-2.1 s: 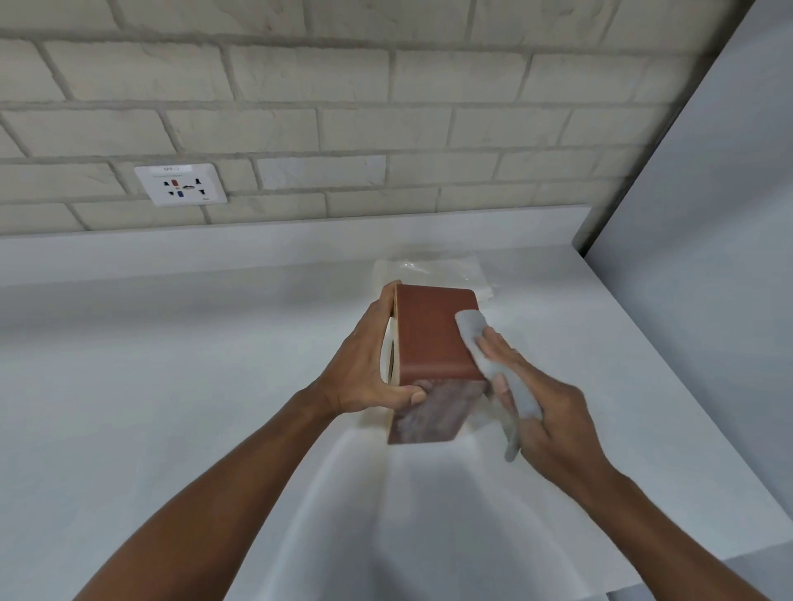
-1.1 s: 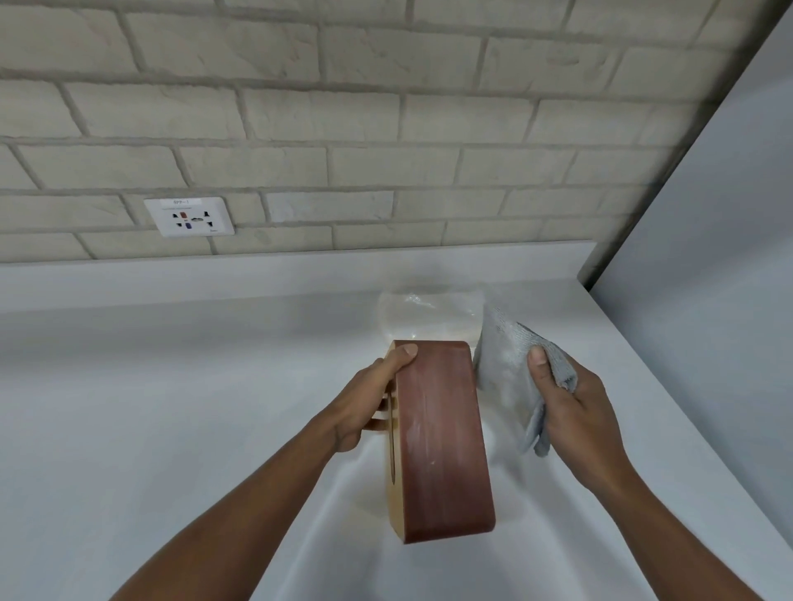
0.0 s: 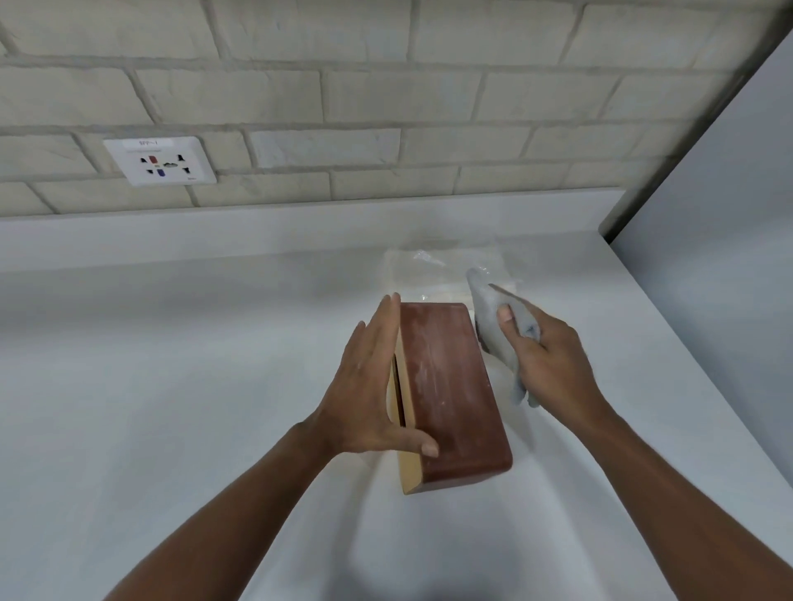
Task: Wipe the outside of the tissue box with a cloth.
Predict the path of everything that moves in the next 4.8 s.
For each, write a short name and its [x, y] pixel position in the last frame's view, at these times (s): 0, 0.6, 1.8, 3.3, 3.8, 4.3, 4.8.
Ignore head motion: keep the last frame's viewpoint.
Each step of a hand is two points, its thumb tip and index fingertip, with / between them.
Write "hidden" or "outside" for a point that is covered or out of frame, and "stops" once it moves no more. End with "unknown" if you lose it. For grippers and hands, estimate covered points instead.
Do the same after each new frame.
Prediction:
grey cloth: [501, 327] [437, 314] [431, 318] [445, 306] [447, 313] [437, 317] [441, 326]
left hand: [449, 435]/[402, 296] [436, 383]/[405, 297] [435, 374]/[403, 293] stops
right hand: [500, 307]/[488, 285] [429, 313]/[418, 297] [444, 319]/[409, 283] [440, 340]/[408, 295] [465, 333]/[429, 295] [438, 348]/[406, 302] [456, 356]/[417, 314]

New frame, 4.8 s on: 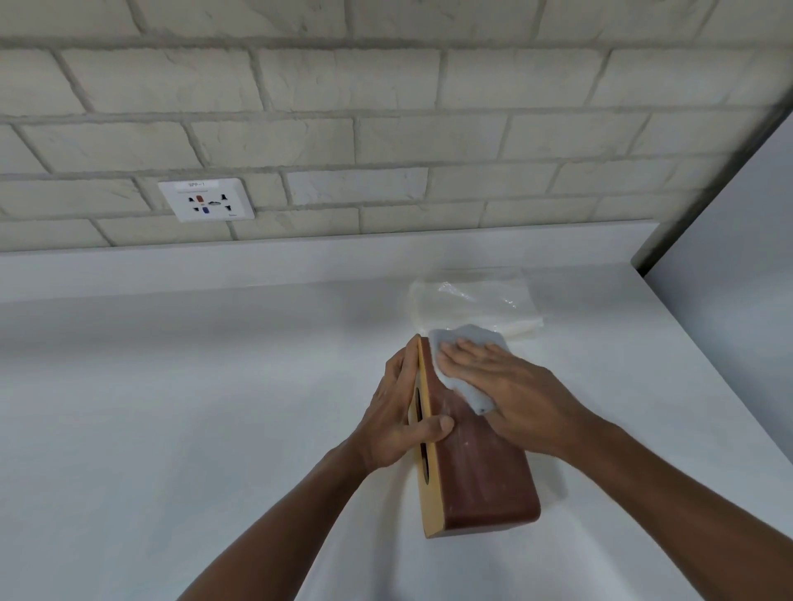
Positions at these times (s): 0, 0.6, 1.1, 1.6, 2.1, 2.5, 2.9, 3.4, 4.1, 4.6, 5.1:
brown tissue box: [478, 440] [476, 445] [478, 439] [477, 438] [475, 437] [475, 437] [475, 441] [475, 441] [474, 452] [470, 452] [465, 455]
grey cloth: [466, 363] [464, 365] [466, 351] [461, 345] [468, 355] [471, 352] [468, 369] [476, 381] [465, 379] [471, 388] [478, 417]
left hand: [464, 413]/[434, 328] [464, 409]/[436, 330] [457, 410]/[434, 328] [461, 410]/[431, 326] [464, 409]/[433, 325] [464, 407]/[433, 326] [460, 409]/[435, 328] [461, 409]/[433, 327] [465, 459]/[415, 331] [460, 457]/[429, 340] [459, 459]/[428, 340]
right hand: [481, 395]/[441, 350] [470, 403]/[429, 355] [473, 375]/[438, 336] [464, 371]/[430, 334] [487, 383]/[447, 337] [489, 370]/[455, 328] [483, 402]/[440, 356] [484, 407]/[450, 371] [457, 412]/[426, 372] [480, 422]/[437, 378] [486, 448]/[447, 410]

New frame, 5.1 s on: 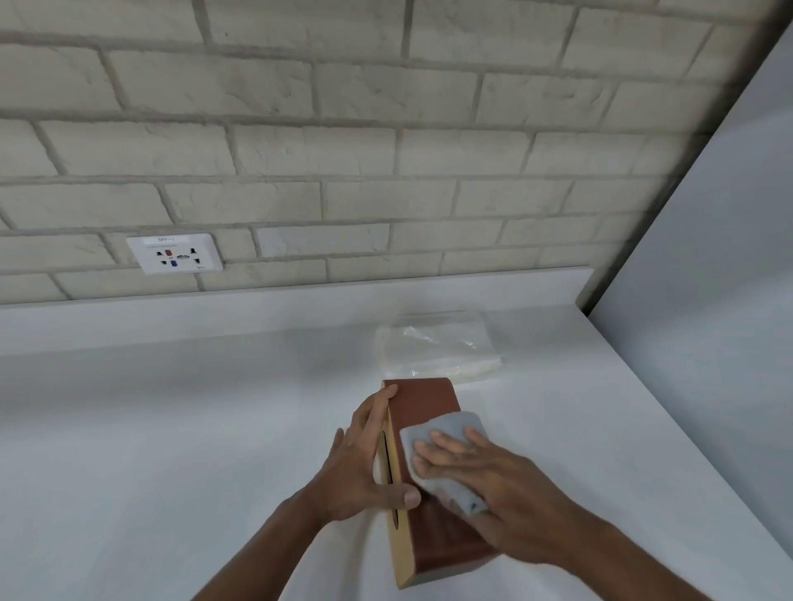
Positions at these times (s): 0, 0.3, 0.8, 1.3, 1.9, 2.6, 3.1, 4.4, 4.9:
brown tissue box: [431, 496] [431, 504] [433, 491] [434, 486] [434, 485] [428, 483] [429, 479] [430, 476] [434, 462]
grey cloth: [442, 456] [436, 448] [444, 445] [461, 468] [465, 470] [443, 470] [451, 490] [458, 492] [449, 528]
left hand: [425, 500]/[393, 383] [426, 499]/[395, 382] [428, 492]/[396, 380] [427, 490]/[399, 384] [427, 486]/[400, 384] [409, 441]/[403, 385] [408, 441]/[404, 387] [405, 430]/[403, 385] [406, 431]/[402, 387]
right hand: [451, 487]/[413, 452] [435, 485]/[402, 450] [449, 473]/[417, 435] [482, 497]/[441, 451] [493, 507]/[448, 455] [442, 521]/[409, 463] [468, 532]/[422, 477] [478, 529]/[429, 479] [455, 579]/[408, 531]

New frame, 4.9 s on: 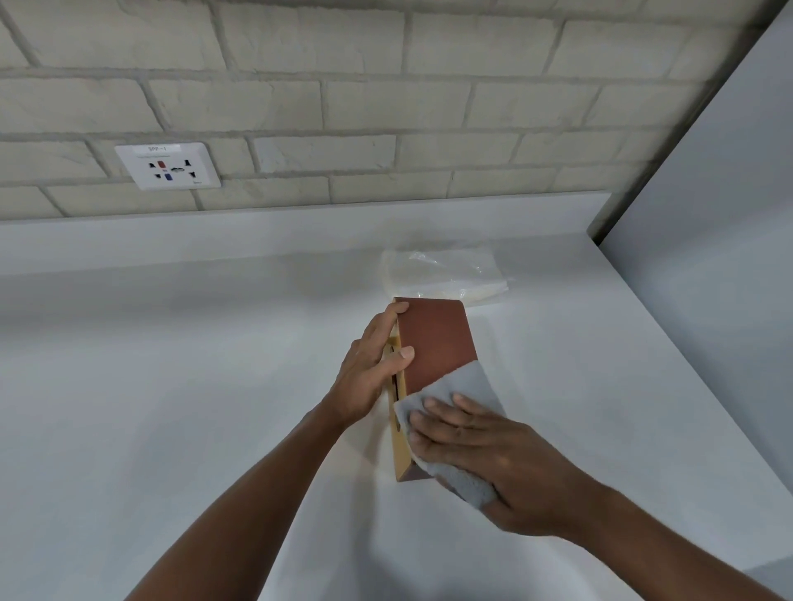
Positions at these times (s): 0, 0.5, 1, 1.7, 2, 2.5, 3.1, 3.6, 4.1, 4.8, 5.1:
brown tissue box: [439, 372] [438, 381] [438, 368] [433, 390] [432, 391] [433, 394] [440, 388] [438, 386] [439, 392] [444, 391] [446, 385]
yellow wooden slotted lid: [396, 390] [398, 391] [397, 388] [397, 392] [398, 392] [398, 392] [398, 391] [395, 391] [394, 394] [397, 393] [396, 369]
grey cloth: [452, 424] [476, 431] [448, 433] [452, 374] [454, 386] [452, 378] [492, 458] [471, 448] [457, 323] [521, 467] [522, 396]
left hand: [412, 342]/[408, 304] [413, 342]/[409, 302] [418, 341]/[411, 304] [416, 342]/[411, 303] [413, 343]/[410, 303] [414, 344]/[413, 302] [413, 346]/[416, 302] [413, 350]/[413, 306] [413, 349]/[414, 303] [422, 330]/[403, 290] [418, 274]/[427, 309]
right hand: [457, 466]/[414, 426] [489, 467]/[450, 429] [448, 483]/[401, 442] [461, 402]/[429, 367] [468, 416]/[433, 376] [460, 412]/[427, 371] [520, 497]/[469, 437] [475, 487]/[439, 446] [450, 321]/[433, 306] [492, 407]/[480, 400] [512, 336]/[491, 357]

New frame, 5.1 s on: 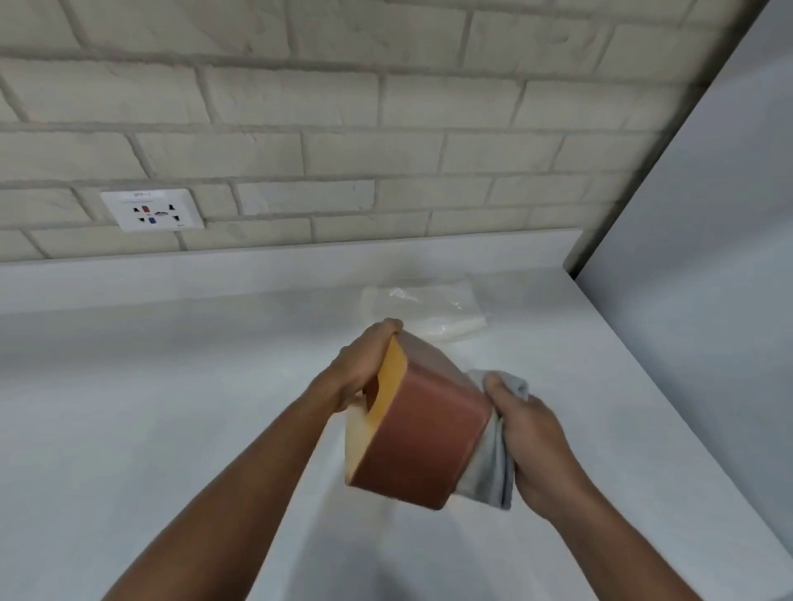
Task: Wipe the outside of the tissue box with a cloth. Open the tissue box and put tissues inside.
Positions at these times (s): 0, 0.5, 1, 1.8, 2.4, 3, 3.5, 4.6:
brown tissue box: [421, 427] [457, 395] [461, 386] [430, 352] [406, 329] [435, 436] [435, 462] [430, 453]
yellow wooden slotted lid: [372, 411] [396, 401] [422, 389] [392, 367] [407, 384] [426, 403] [431, 437] [431, 434]
grey cloth: [493, 440] [507, 346] [465, 318] [470, 382] [476, 428] [535, 354] [504, 351] [258, 390]
left hand: [394, 316]/[405, 348] [384, 319]/[372, 288] [453, 451]/[426, 301] [416, 292]/[382, 286] [353, 295]/[368, 288] [506, 433]/[482, 296] [514, 479]/[489, 356] [300, 307]/[319, 300]
right hand: [483, 378]/[463, 400] [494, 334]/[477, 319] [471, 330]/[458, 297] [473, 412]/[461, 370] [509, 387]/[484, 385] [524, 326]/[510, 334] [509, 316]/[503, 318] [231, 393]/[242, 379]

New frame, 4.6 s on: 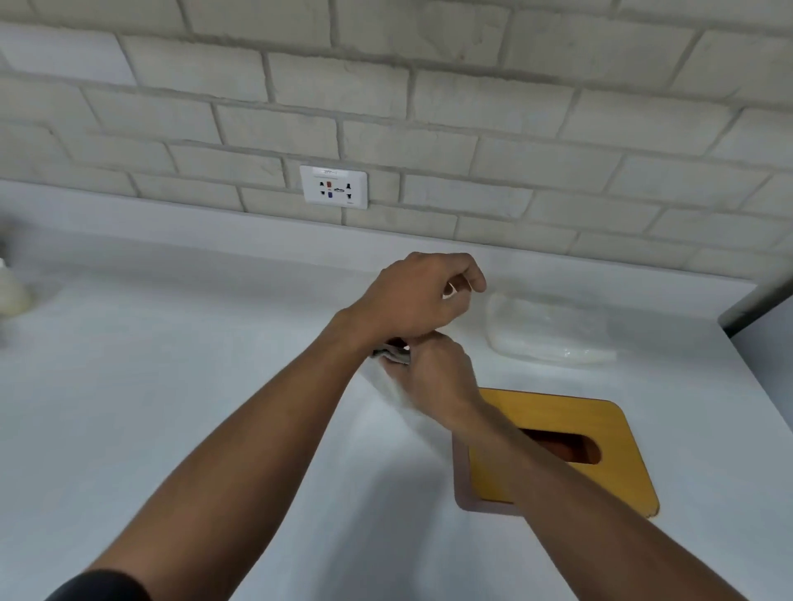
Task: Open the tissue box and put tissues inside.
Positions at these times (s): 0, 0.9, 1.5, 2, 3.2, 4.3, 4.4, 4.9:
brown tissue box: [545, 466] [545, 466] [545, 466] [545, 466] [545, 466] [545, 466] [564, 476] [568, 489]
grey cloth: [392, 359] [439, 465] stops
left hand: [463, 293]/[479, 291] [552, 326]/[552, 321] [548, 290]/[536, 273] [562, 271]/[549, 258] [531, 346]/[520, 318] [541, 500]/[534, 375] [531, 518]/[537, 371] [527, 523]/[524, 371]
right hand: [381, 354]/[389, 345] [478, 385]/[474, 380] [593, 327]/[592, 315] [631, 290]/[628, 276] [576, 365]/[579, 342] [568, 420]/[558, 388] [573, 424]/[565, 394] [578, 433]/[565, 396]

